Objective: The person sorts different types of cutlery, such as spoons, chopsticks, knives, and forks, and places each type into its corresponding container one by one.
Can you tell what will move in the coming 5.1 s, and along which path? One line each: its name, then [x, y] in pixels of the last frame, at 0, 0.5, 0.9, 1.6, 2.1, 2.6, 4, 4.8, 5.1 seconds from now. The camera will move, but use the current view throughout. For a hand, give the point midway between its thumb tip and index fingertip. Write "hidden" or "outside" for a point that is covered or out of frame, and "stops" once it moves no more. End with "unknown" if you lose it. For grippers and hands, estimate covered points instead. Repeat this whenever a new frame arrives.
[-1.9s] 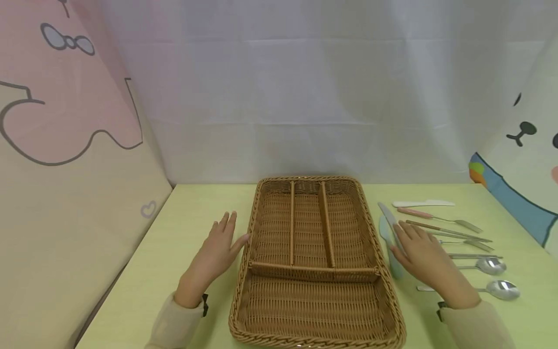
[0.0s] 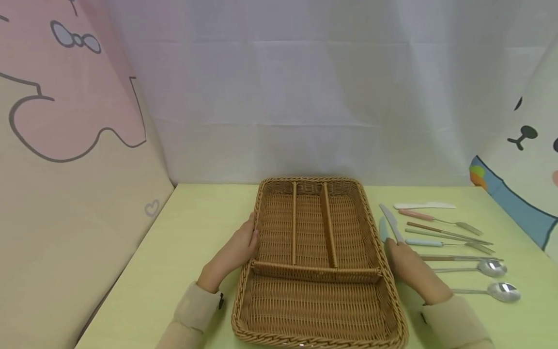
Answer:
mint green plastic knife: [385, 238] [385, 238] [392, 233] [381, 216] [359, 218] [352, 225] [352, 239] stops
right hand: [389, 249] [388, 252] [394, 248] [381, 222] [362, 226] [355, 236] [349, 245] [358, 228] [372, 222]

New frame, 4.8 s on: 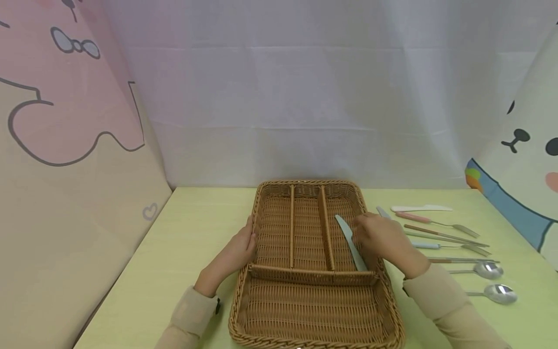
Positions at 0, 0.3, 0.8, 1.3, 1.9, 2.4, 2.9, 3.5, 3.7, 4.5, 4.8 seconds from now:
grey plastic knife: [385, 214] [385, 214] [385, 214] [391, 229] [388, 229] [388, 228] [389, 227] [387, 218] [382, 215] [356, 217] [348, 223]
right hand: [355, 230] [369, 224] [387, 230] [392, 236] [393, 239] [393, 239] [396, 238] [391, 231] [387, 228] [357, 221] [349, 228]

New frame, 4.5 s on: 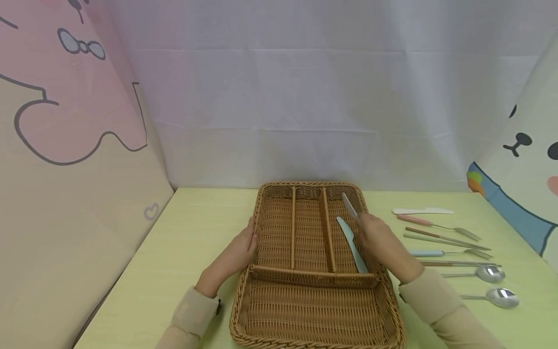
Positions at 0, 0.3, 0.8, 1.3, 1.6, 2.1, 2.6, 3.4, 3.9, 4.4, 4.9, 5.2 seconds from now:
grey plastic knife: [357, 218] [349, 225] [344, 234] [343, 238] [343, 243] stops
blue-handled fork: [449, 253] [449, 253] [449, 253] [449, 253] [449, 253] [449, 253] [449, 253] [449, 253] [449, 253] [427, 253] [445, 252] [445, 252]
right hand: [358, 222] [351, 230] [348, 238] [345, 249] [346, 253] [342, 247] [352, 232] [400, 235] [421, 249] [429, 255] stops

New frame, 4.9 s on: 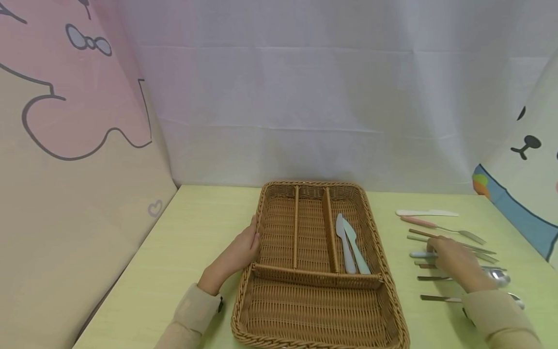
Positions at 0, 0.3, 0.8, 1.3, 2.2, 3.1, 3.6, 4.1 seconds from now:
blue-handled fork: [452, 255] [453, 255] [454, 254] [450, 248] [418, 232] [362, 225] [339, 231] [326, 235]
right hand: [431, 259] [430, 259] [429, 257] [424, 250] [398, 240] [353, 238] [334, 247] [323, 248]

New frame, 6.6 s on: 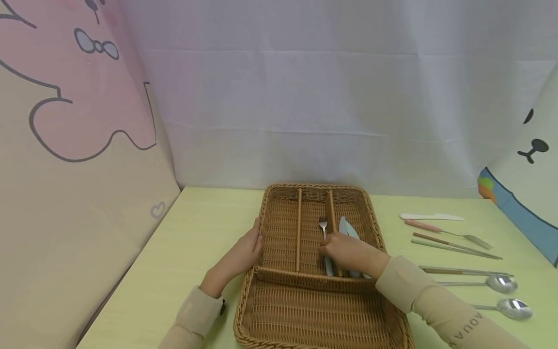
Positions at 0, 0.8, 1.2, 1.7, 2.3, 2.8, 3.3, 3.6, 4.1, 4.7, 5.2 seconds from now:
green-handled metal chopstick: [466, 269] [466, 269] [466, 269] [466, 269] [466, 269] [463, 270] [464, 268] [462, 266] [456, 260] [444, 249] [424, 235]
right hand: [325, 257] [329, 242] [351, 229] [388, 233] [422, 256] [435, 267] [435, 266] [431, 269] [429, 260] [421, 248] [402, 239]

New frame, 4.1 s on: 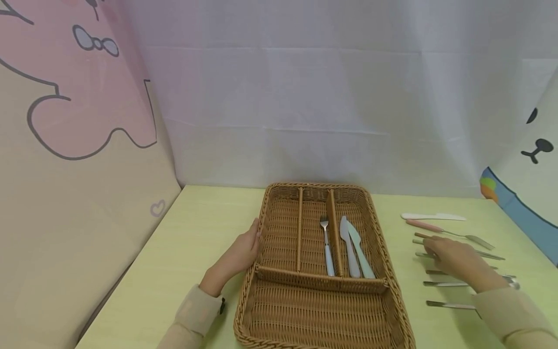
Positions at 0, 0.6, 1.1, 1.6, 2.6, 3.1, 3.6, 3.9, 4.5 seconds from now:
green-handled metal chopstick: [459, 261] [446, 249] [426, 235] [393, 226] [339, 219] [315, 227] [297, 234] [293, 237] [291, 238]
right hand: [430, 260] [422, 248] [404, 239] [374, 234] [324, 239] [309, 247] [297, 251] [292, 251] [292, 250]

